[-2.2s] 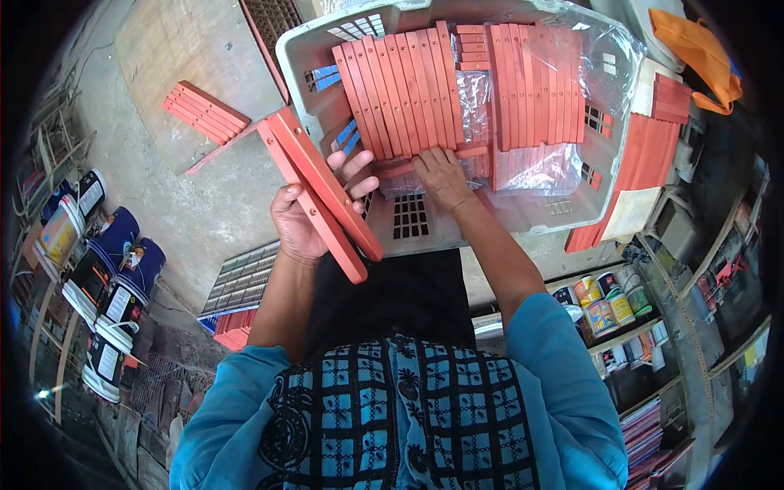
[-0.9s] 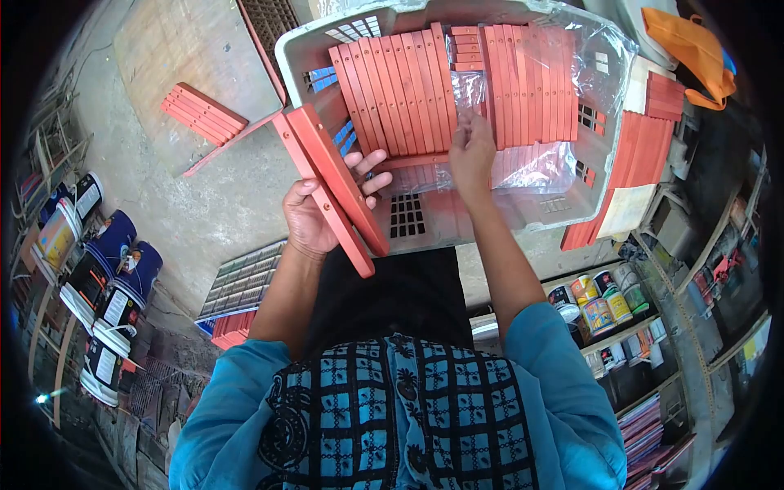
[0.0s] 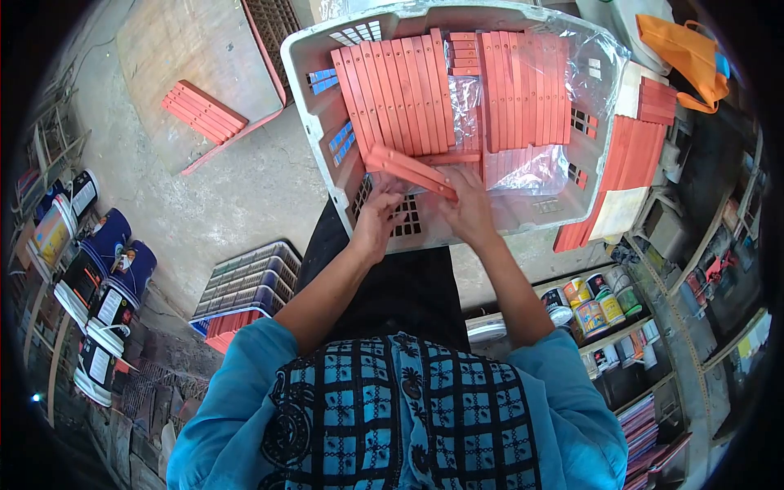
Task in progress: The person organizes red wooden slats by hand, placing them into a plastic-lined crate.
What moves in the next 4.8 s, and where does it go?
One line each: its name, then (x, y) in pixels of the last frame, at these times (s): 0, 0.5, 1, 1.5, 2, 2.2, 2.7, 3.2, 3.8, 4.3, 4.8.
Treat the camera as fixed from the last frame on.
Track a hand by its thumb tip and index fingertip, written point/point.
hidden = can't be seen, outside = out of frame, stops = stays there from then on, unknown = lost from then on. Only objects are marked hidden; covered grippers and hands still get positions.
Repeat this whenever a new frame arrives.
bunch of red wooden slats: (205, 111) (205, 111) (205, 111) (205, 111) (205, 111) (199, 109) (206, 149) (304, 290) (339, 331) (318, 331) (297, 331)
few red wooden slats: hidden hidden hidden hidden hidden hidden hidden hidden hidden (384, 215) (421, 176)
left hand: (396, 195)/(395, 180) (388, 185)/(397, 187) (382, 181)/(395, 183) (377, 207)/(388, 200) (256, 222)/(267, 207) (252, 232)/(263, 219) (201, 240)/(212, 215) (264, 352)/(281, 279) (327, 411)/(337, 357) (293, 413)/(302, 354) (268, 374)/(270, 326)
right hand: (442, 200)/(441, 169) (442, 177)/(448, 150) (450, 179)/(459, 166) (493, 158)/(500, 150) (226, 133)/(215, 100) (203, 148)/(194, 110) (201, 191)/(197, 138) (347, 361)/(320, 313) (411, 406)/(389, 388) (443, 385)/(436, 344) (446, 208)/(437, 195)

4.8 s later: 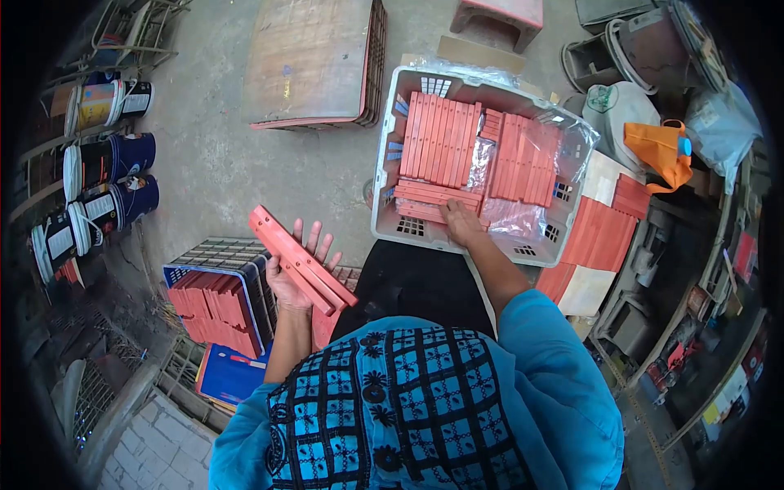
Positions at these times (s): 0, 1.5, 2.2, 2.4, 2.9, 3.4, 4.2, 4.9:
bunch of red wooden slats: (301, 258) (316, 235) (325, 224) (325, 224) (366, 184) (588, 241) (589, 230) (589, 230)
clear plastic sheet: (560, 143) (560, 143) (560, 143) (560, 143) (560, 143) (560, 143) (529, 153) (451, 195)
left hand: (272, 256)/(298, 222) (289, 223)/(316, 200) (296, 211)/(327, 188) (295, 212)/(326, 189) (372, 194)/(386, 173) (483, 190)/(485, 184) (494, 155)/(496, 151) (410, 169)/(421, 168)
right hand: (449, 221)/(445, 211) (466, 175)/(474, 177) (470, 167)/(475, 166) (468, 193)/(472, 184) (375, 225)/(396, 186) (575, 237)/(590, 245) (595, 227)/(604, 225) (451, 210)/(458, 183)

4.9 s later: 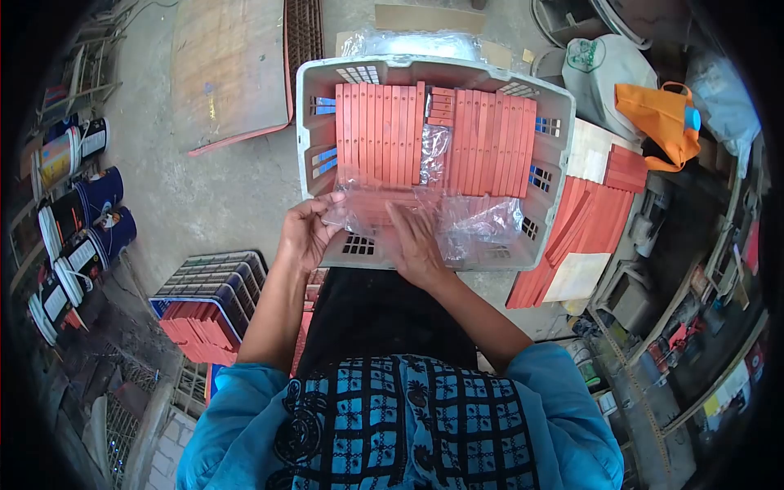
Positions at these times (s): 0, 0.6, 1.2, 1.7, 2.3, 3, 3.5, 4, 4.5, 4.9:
clear plastic sheet: (386, 217) (387, 182) (391, 139) (398, 124) (405, 120) (407, 120) (402, 115) (401, 115) stops
left hand: (324, 203)/(341, 195) (340, 168)/(346, 155) (330, 177)/(304, 175) (376, 157)/(363, 122) (384, 135)/(378, 108) (384, 129)/(379, 100) (393, 129)/(390, 102) (387, 128)/(381, 100) (380, 131)/(373, 101) (381, 130)/(373, 100)
right hand: (387, 239)/(390, 206) (405, 166)/(400, 157) (449, 125)/(451, 121) (447, 102)/(462, 86) (468, 127)/(470, 126) (501, 179)/(518, 166) (452, 161)/(478, 144) (449, 153)/(480, 131) (457, 118)/(468, 95) (457, 128)/(466, 120)

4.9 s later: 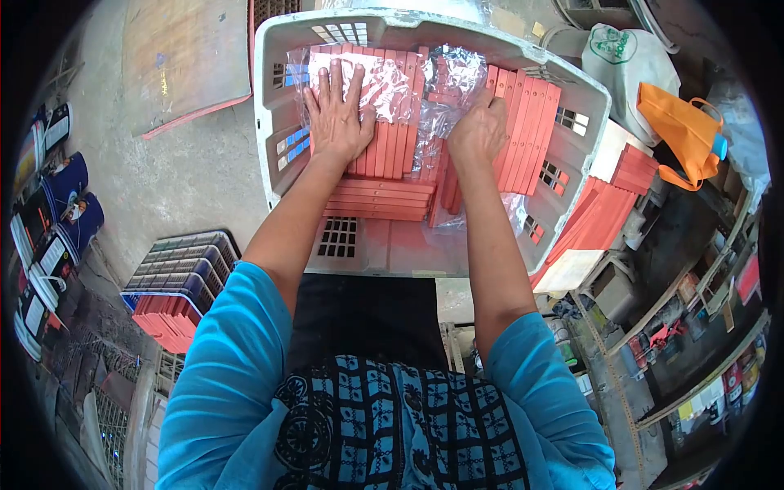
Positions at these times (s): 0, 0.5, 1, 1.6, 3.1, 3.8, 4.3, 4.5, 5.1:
clear plastic sheet: (387, 85) (386, 84) (380, 88) (379, 89) (384, 86) (395, 98) stops
pair of red wooden slats: (468, 137) (464, 160) (466, 122) stops
left hand: (368, 106)/(359, 67) (375, 105)/(362, 65) (383, 107)/(367, 67) (376, 111)/(363, 70) (346, 119)/(342, 74) (260, 221)/(249, 191) (223, 168)/(222, 155) (216, 156)/(215, 147) (214, 153)/(214, 146)
right hand: (467, 111)/(479, 101) (468, 134)/(496, 110) (465, 92)/(493, 73) (442, 200)/(446, 186) (461, 270)/(467, 256) (517, 173)/(521, 154) outside (340, 2)/(350, 7) (379, 7)/(392, 10)

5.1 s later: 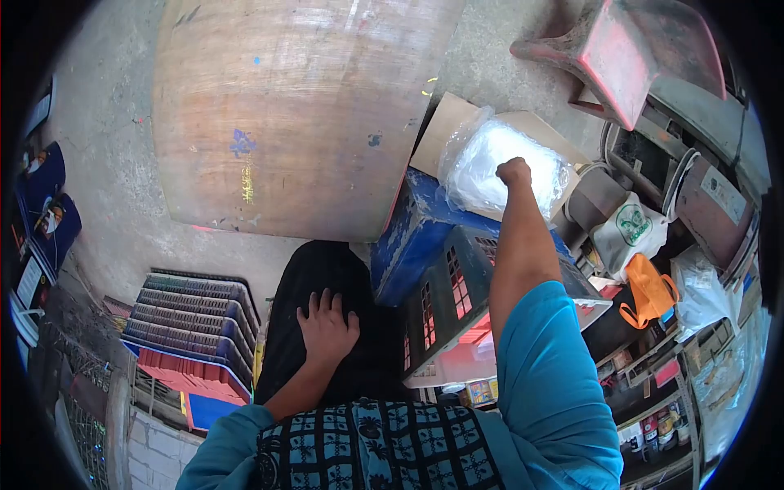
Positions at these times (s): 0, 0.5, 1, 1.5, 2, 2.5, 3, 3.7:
clear plastic sheet: hidden (500, 172) (615, 220) outside outside outside (462, 473) (483, 345)
left hand: (349, 315)/(335, 295) (347, 310)/(333, 289) (332, 310)/(327, 291) outside outside outside (504, 480)/(503, 471) (478, 328)/(515, 317)
right hand: (502, 168)/(507, 167) (487, 190)/(490, 192) (644, 265)/(645, 266) outside outside outside (466, 463)/(468, 460) (469, 375)/(469, 372)

